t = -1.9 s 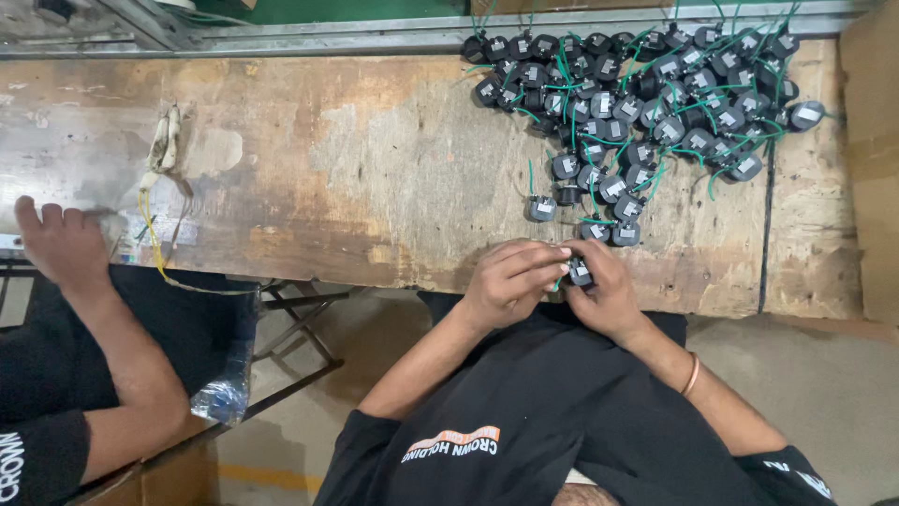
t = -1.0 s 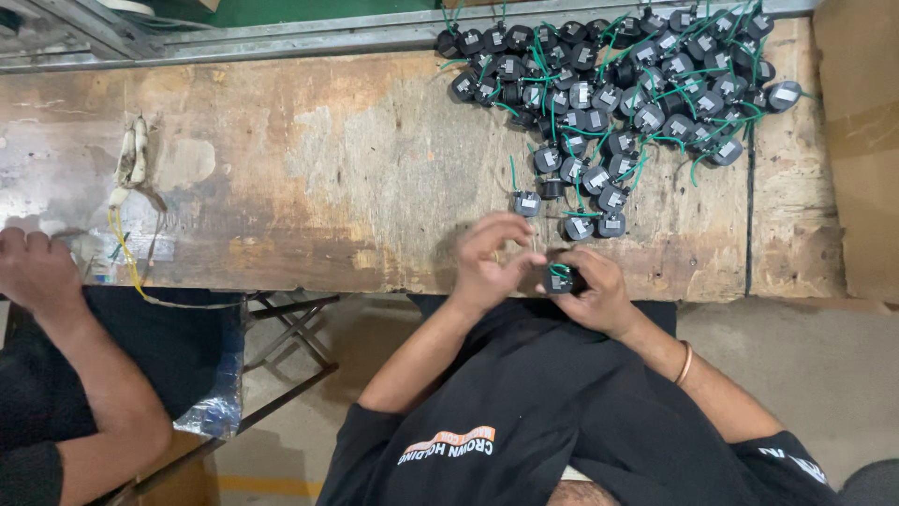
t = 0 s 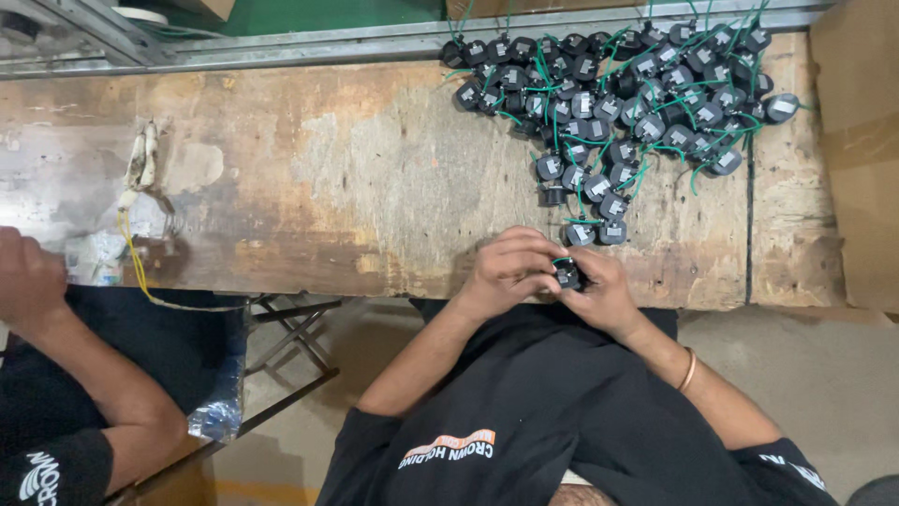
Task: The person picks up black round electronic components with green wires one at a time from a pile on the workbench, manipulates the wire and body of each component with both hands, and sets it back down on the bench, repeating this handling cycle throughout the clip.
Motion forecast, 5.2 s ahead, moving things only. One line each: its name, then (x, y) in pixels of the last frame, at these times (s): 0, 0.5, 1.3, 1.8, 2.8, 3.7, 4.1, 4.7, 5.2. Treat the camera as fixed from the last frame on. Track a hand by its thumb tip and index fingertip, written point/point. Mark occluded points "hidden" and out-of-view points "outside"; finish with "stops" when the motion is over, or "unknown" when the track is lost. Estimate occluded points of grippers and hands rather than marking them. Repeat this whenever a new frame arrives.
black round component with green wire: (566, 275) (567, 277) (575, 280) (575, 288) (596, 285) (598, 280) (602, 266) (617, 270) (622, 260)
black round component with green wire: (468, 97) (468, 97) (468, 97) (468, 97) (467, 154) (569, 273) (573, 262) (595, 268) (596, 262)
black round component with green wire: (452, 53) (452, 53) (452, 53) (452, 53) (452, 53) (452, 53) (452, 53) (456, 51) (468, 105)
left hand: (559, 284)/(548, 267) (508, 125)/(511, 106) (567, 265)/(572, 261) (553, 302)/(552, 283) (487, 144)/(481, 127) (578, 259)/(570, 249) (566, 255)/(572, 245) (475, 44)/outside (497, 146)/(494, 120)
right hand: (551, 284)/(558, 258) (550, 286)/(551, 252) (554, 299)/(559, 265) (549, 310)/(555, 278) (557, 294)/(578, 279) (564, 277)/(574, 251) (566, 269)/(576, 241) (588, 282)/(578, 254) (587, 272)/(583, 245)

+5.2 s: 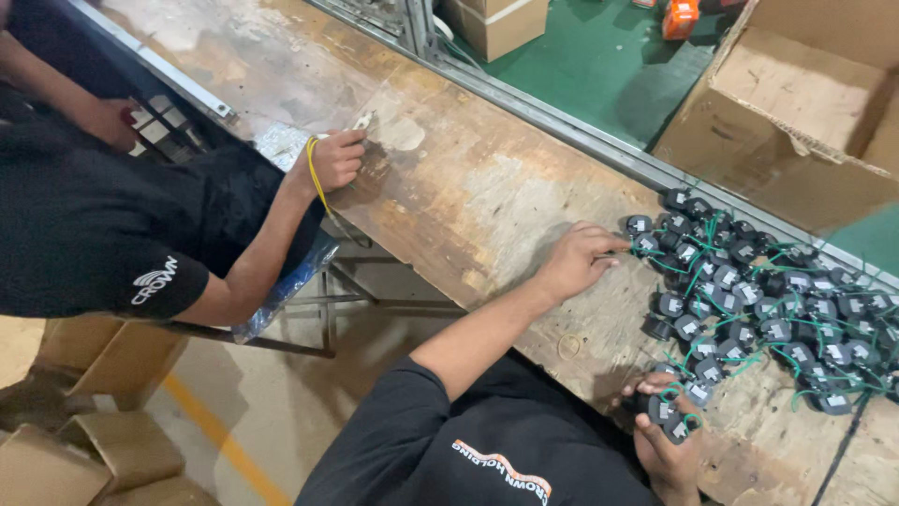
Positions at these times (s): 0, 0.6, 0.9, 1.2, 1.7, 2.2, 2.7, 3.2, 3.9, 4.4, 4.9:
black round component with green wire: (676, 429) (674, 432) (687, 425) (677, 431) (674, 436) (692, 416) (695, 403) (711, 415) (697, 422) stops
black round component with green wire: (621, 220) (599, 268) (631, 409) (631, 408) (631, 408) (659, 406) (663, 397) (676, 408) (663, 412) stops
black round component with green wire: (646, 245) (646, 245) (646, 245) (646, 245) (646, 245) (646, 245) (646, 245) (646, 245) (646, 245) (668, 252) (611, 248)
black round component with green wire: (638, 225) (638, 225) (638, 225) (638, 225) (638, 225) (638, 225) (638, 225) (638, 225) (638, 225) (645, 229) (637, 246)
left hand: (619, 265)/(631, 244) (604, 280)/(620, 259) (639, 392)/(640, 381) (647, 405)/(655, 398) (627, 378)/(621, 361) (619, 288)/(633, 259) (587, 318)/(596, 280) (392, 357)/(394, 308) (463, 346)/(464, 339) (640, 280)/(650, 234) (578, 247)/(586, 233)
right hand: (636, 418)/(645, 392) (639, 420)/(648, 393) (677, 425)/(674, 389) (650, 420)/(660, 393) (640, 423)/(651, 397) (689, 427)/(678, 391) (692, 412)/(683, 380) (705, 430)/(703, 395) (685, 436)/(686, 398) stops

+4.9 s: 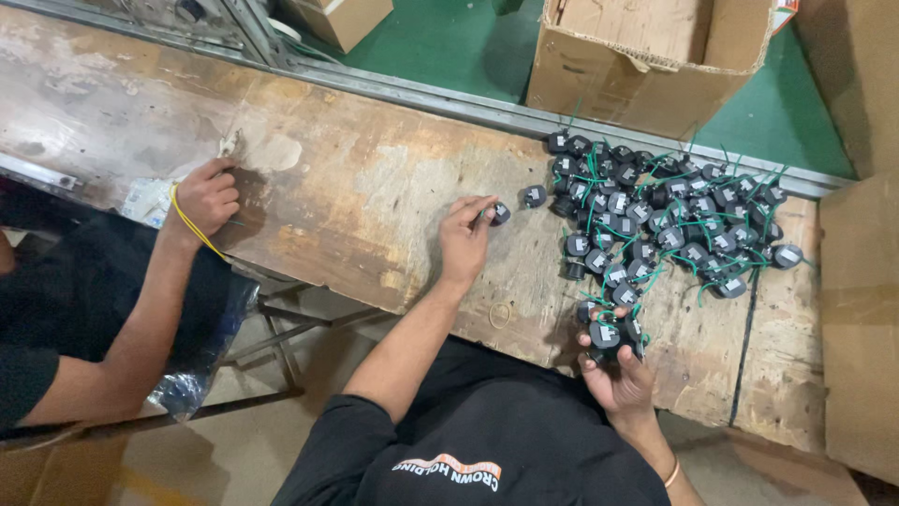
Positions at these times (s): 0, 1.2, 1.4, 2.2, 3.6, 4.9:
black round component with green wire: (634, 336) (627, 357) (641, 344) (627, 348) (618, 349) (625, 330)
black round component with green wire: (497, 214) (587, 344) (594, 335) (588, 354) (575, 359) (585, 342)
left hand: (490, 213)/(494, 197) (592, 338)/(573, 323) (580, 307)/(567, 293) (229, 182)/(177, 182) (495, 231)/(493, 206) (313, 309)/(230, 329)
right hand: (629, 355)/(621, 315) (591, 364)/(615, 321) (607, 349)/(627, 306) (607, 362)/(608, 312) (601, 359)/(595, 306) (607, 342)/(605, 301)

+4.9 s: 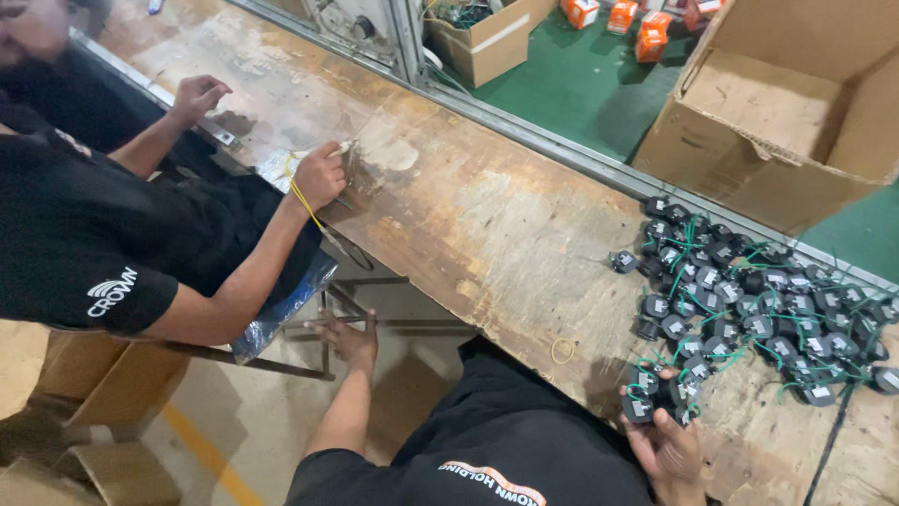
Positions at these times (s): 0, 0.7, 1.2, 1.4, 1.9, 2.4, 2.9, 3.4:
black round component with green wire: (681, 410) (665, 417) (664, 419) (659, 419) (650, 412) (648, 421) (652, 417) (664, 426)
black round component with green wire: (638, 408) (618, 421) (618, 424) (611, 420) hidden hidden hidden hidden
black round component with green wire: (624, 261) (624, 261) (629, 273) (596, 268) (633, 392) (637, 385) (640, 378) (610, 402)
left hand: (378, 300)/(304, 296) (557, 279)/(527, 230) (625, 278)/(639, 263) (592, 266)/(606, 251) (646, 382)/(655, 373) (627, 404)/(628, 392) (618, 394)/(620, 390) (584, 328)/(584, 309)
right hand: (659, 416)/(665, 375) (643, 426)/(645, 371) (640, 428)/(644, 371) (634, 425)/(638, 370) (631, 410)/(647, 357) (613, 409)/(646, 366) (617, 410)/(645, 364) (637, 426)/(651, 371)

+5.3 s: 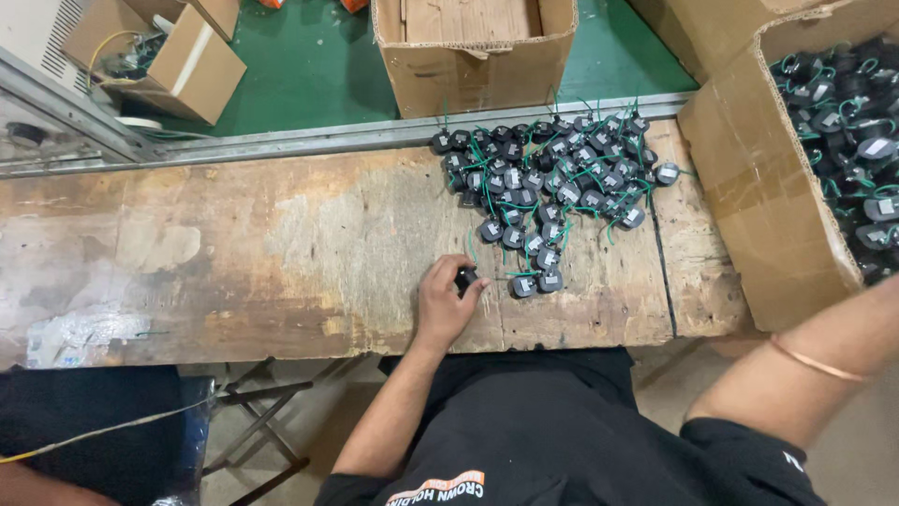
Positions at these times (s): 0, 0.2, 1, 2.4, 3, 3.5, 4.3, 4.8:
black round component with green wire: (465, 280) (467, 277) (521, 319) (527, 329) (540, 325) (539, 319) (542, 318) (546, 311)
black round component with green wire: (524, 285) (524, 285) (524, 285) (524, 285) (523, 286) (512, 312) hidden hidden
black round component with green wire: (551, 281) (551, 281) (551, 281) (551, 281) (551, 281) (537, 284) (516, 287) (512, 280)
left hand: (487, 282)/(471, 264) (486, 276)/(471, 245) (512, 302)/(526, 294) (501, 277)/(490, 247) (518, 273)/(518, 266) (510, 287)/(515, 282) (508, 303)/(502, 290) (512, 293)/(517, 265)

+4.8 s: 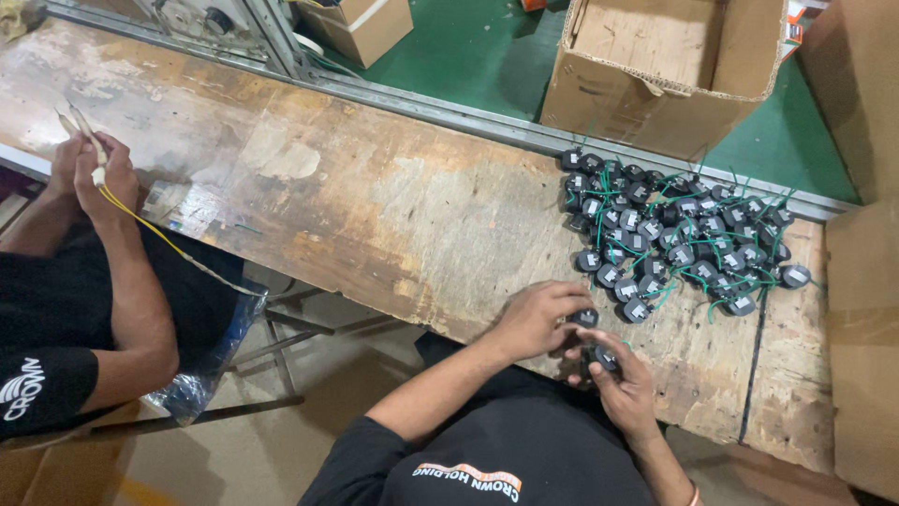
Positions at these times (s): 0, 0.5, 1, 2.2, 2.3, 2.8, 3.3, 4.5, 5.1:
black round component with green wire: (601, 360) (630, 358) (600, 367) (607, 377) (612, 375) (608, 382) (625, 382) (632, 379) (639, 373)
black round component with green wire: (584, 316) (577, 283) (585, 355) hidden hidden hidden hidden hidden hidden
black round component with green wire: (576, 183) (576, 183) (576, 183) (537, 193) (538, 214) (591, 358) (605, 364) (626, 352) (635, 349)
black round component with green wire: hidden hidden (569, 202) (569, 202) (569, 202) (569, 202) (571, 201) (597, 358) (600, 350)
left hand: (575, 329)/(592, 304) (561, 301)/(568, 280) (595, 341)/(608, 333) (540, 183)/(550, 170) (538, 208)/(548, 197) (591, 354)/(594, 342) (585, 214)/(579, 199) (599, 352)/(587, 337) (594, 281)/(594, 268)
right hand: (590, 365)/(597, 334) (604, 360)/(618, 337) (574, 372)/(588, 344) (571, 368)/(597, 356) (579, 367)/(597, 343) (570, 374)/(584, 354) (589, 381)/(588, 353) (599, 373)/(611, 344) (606, 369)/(618, 338)

